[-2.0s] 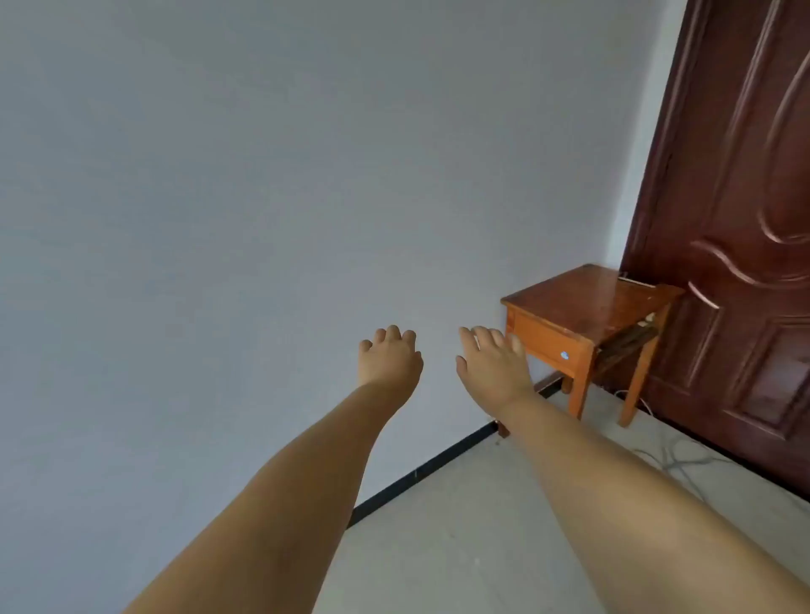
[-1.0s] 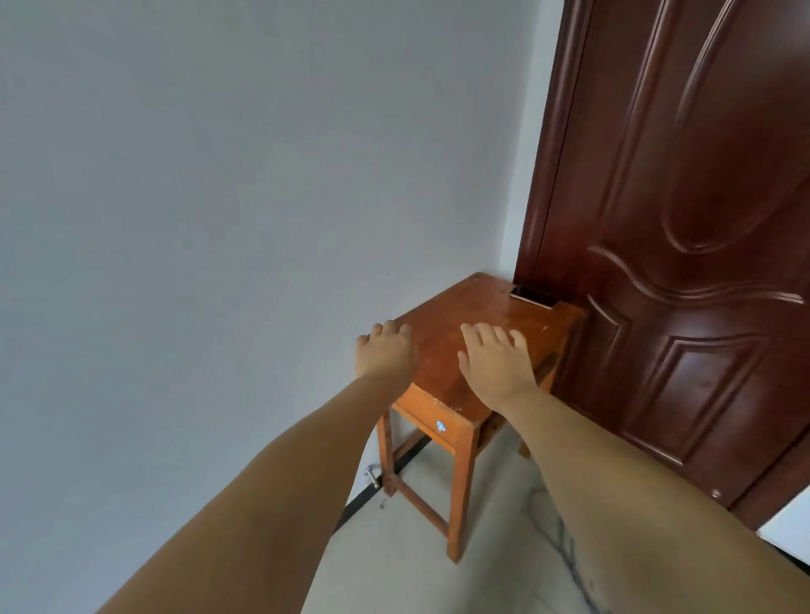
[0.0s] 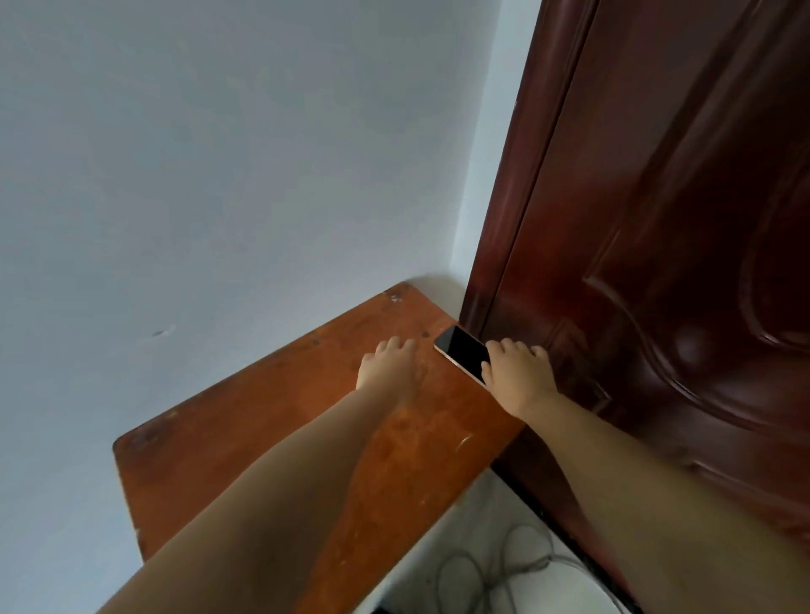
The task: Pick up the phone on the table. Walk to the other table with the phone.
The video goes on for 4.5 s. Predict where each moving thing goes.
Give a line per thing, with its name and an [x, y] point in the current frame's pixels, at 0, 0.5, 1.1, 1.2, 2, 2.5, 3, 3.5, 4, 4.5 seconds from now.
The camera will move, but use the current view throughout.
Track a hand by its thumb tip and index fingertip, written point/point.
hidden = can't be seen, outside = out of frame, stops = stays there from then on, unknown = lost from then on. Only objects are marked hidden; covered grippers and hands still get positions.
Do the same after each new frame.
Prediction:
black smartphone: [466, 353] [464, 352] [467, 326] [462, 315] [216, 457] outside hidden hidden hidden hidden
left hand: [421, 360]/[413, 338] [424, 352]/[414, 334] [425, 347]/[415, 331] [417, 333]/[405, 320] [122, 544]/[98, 525] unknown
right hand: [484, 356]/[489, 347] [454, 375]/[484, 335] [462, 348]/[487, 321] [457, 337]/[482, 310] [234, 498]/[247, 420] outside unknown

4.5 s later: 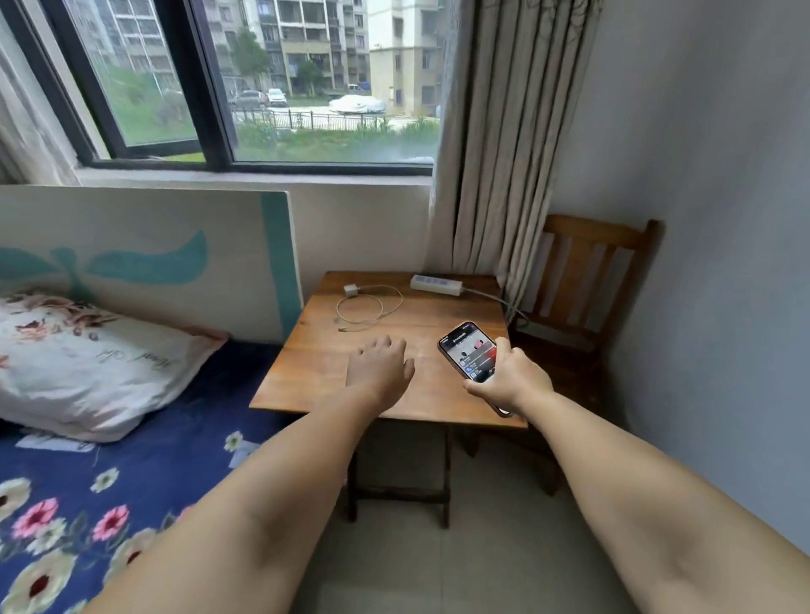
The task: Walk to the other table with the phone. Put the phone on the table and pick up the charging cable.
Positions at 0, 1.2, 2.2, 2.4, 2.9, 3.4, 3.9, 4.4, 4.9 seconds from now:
black smartphone: [475, 357] [454, 314] hidden hidden [457, 319] stops
white charger plug: [351, 290] [351, 290] [351, 290] [351, 290] [373, 277] [442, 272] [437, 272] stops
white charging cable: [367, 306] [367, 306] [367, 306] [367, 306] [365, 302] [410, 298] [410, 303] [412, 300] [418, 273]
left hand: [410, 356]/[399, 348] [422, 317]/[421, 309] [365, 317]/[361, 317] [354, 329]/[348, 328] [356, 295]/[360, 297] [395, 267]/[401, 262] [401, 275]/[405, 279] [399, 273]/[403, 272] [404, 265]/[410, 263]
right hand: [461, 379]/[495, 347] [446, 322]/[469, 312] [386, 283]/[390, 278] [355, 289]/[354, 281] [369, 278]/[378, 277] [440, 275]/[445, 268] [436, 277]/[442, 274] [434, 275]/[435, 273] [409, 262]/[405, 266]

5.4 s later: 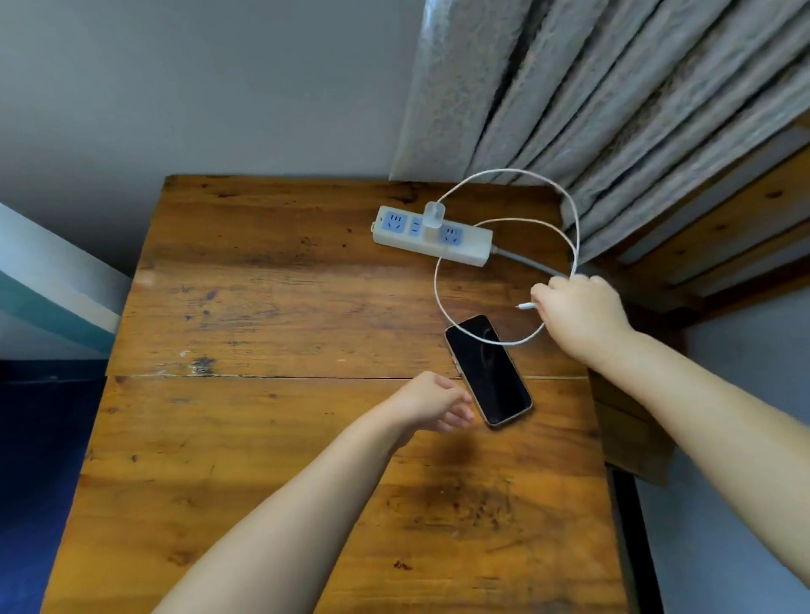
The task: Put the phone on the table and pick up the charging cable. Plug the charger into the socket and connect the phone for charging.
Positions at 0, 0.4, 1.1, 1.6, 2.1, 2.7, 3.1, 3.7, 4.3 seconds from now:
black smartphone: [489, 371] [489, 371] [353, 345] [284, 284] [264, 285] [249, 287] [253, 288] [253, 285] [263, 296]
white charging cable: [509, 263] [504, 285] [486, 274] [417, 308] [396, 307] [391, 312] [389, 315] [388, 317] [396, 323]
left hand: [459, 388]/[473, 402] [454, 364]/[455, 353] [317, 323]/[343, 316] [229, 265]/[296, 248] [213, 260]/[278, 253] [194, 263]/[265, 251] [192, 265]/[269, 251] [189, 256]/[277, 248] [198, 263]/[252, 248]
right hand: [545, 300]/[542, 297] [513, 339]/[513, 351] [456, 289]/[451, 281] [363, 301]/[342, 312] [310, 333]/[289, 347] [308, 335]/[281, 348] [305, 342]/[283, 360] [295, 354]/[278, 368] [307, 315]/[278, 315]

